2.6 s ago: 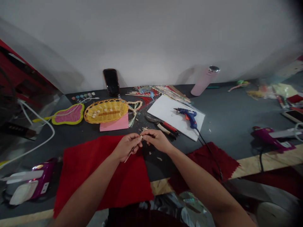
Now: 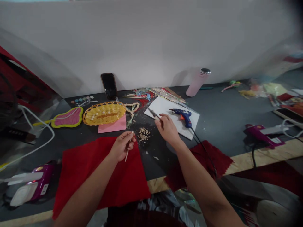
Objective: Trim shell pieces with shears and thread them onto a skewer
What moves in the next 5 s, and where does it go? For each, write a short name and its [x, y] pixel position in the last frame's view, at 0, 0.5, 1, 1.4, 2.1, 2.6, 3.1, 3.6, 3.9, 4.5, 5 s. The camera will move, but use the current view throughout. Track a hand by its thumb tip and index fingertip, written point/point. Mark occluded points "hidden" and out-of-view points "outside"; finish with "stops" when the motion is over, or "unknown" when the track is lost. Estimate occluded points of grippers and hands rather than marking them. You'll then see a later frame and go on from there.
thin wooden skewer: [129, 147] [122, 125] [127, 119] [128, 122] [128, 123] [127, 125] stops
red-handled shears: [157, 117] [153, 119] [148, 122] [147, 123] [147, 125] stops
left hand: [133, 134]/[134, 135] [129, 123]/[129, 123] [134, 118]/[134, 119] [135, 121]/[135, 123] [136, 123]/[136, 127] [136, 125]/[137, 129] [137, 126]/[135, 132] [137, 126]/[137, 128] [136, 125]/[136, 127] [135, 125]/[134, 128] [135, 125]/[134, 130]
right hand: [157, 122]/[158, 121] [155, 129]/[151, 123] [153, 131]/[149, 125] [152, 132]/[148, 127] [149, 131]/[149, 120] [151, 133]/[148, 122] [151, 134]/[147, 121] [152, 134]/[147, 121] [151, 132]/[148, 119] [152, 135]/[147, 122] [151, 135]/[146, 122]

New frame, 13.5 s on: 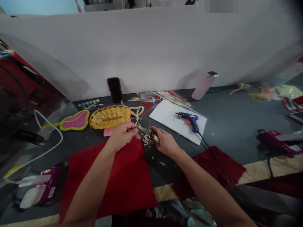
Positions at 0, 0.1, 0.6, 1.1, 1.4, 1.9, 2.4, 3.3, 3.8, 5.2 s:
thin wooden skewer: [130, 129] [129, 129] [130, 129] [129, 128] [131, 128] [132, 133] [131, 127] [130, 128] [131, 127] [127, 149]
red-handled shears: [151, 132] [150, 132] [151, 132] [150, 133] [151, 131] [152, 135] [151, 132] [150, 135] [151, 135] [160, 127]
left hand: [139, 129]/[139, 132] [138, 129]/[139, 132] [139, 129]/[139, 131] [138, 128]/[138, 131] [139, 128]/[140, 131] [140, 133]/[139, 139] [138, 127]/[140, 129] [137, 127]/[138, 131] [139, 127]/[139, 131] [133, 141]/[133, 137]
right hand: [156, 141]/[150, 128] [156, 141]/[150, 129] [156, 139]/[151, 125] [156, 141]/[150, 129] [156, 139]/[151, 126] [158, 140]/[151, 125] [155, 139]/[151, 128] [151, 141]/[147, 132] [151, 142]/[146, 135] [161, 131]/[161, 125]

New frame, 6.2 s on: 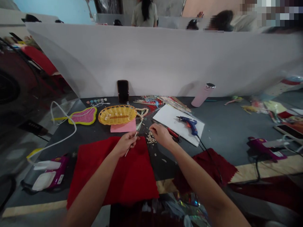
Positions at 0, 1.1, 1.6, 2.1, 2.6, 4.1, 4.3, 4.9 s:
thin wooden skewer: [131, 144] [140, 138] [139, 140] [135, 139] stops
red-handled shears: [170, 133] [170, 133] [164, 127] [162, 126] [151, 131] stops
left hand: [139, 137]/[139, 134] [146, 138]/[146, 140] [143, 136]/[142, 137] [139, 133]/[138, 133] stops
right hand: [152, 130]/[151, 131] [154, 136]/[150, 133] [165, 131]/[167, 131] [158, 133]/[157, 131] [157, 137]/[152, 133] [158, 135]/[153, 126] stops

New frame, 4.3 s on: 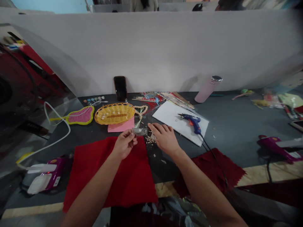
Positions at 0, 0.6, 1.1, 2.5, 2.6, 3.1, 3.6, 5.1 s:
thin wooden skewer: [129, 140] [130, 140] [136, 140] hidden hidden hidden hidden [133, 135]
red-handled shears: [147, 131] [149, 130] [160, 124] [163, 123] [163, 123] [162, 124] [161, 124] [171, 120]
left hand: [135, 133]/[134, 134] [135, 134]/[135, 134] [143, 140]/[143, 140] [143, 136]/[144, 134] [141, 132]/[143, 129] [143, 123]/[143, 122] [146, 125]/[147, 126] [132, 137]/[130, 139]
right hand: [157, 135]/[149, 124] [159, 134]/[151, 124] [160, 129]/[160, 127] [162, 127]/[161, 124] [162, 127]/[161, 125] [161, 127]/[160, 125] [160, 128]/[160, 126] [167, 124]/[168, 122]

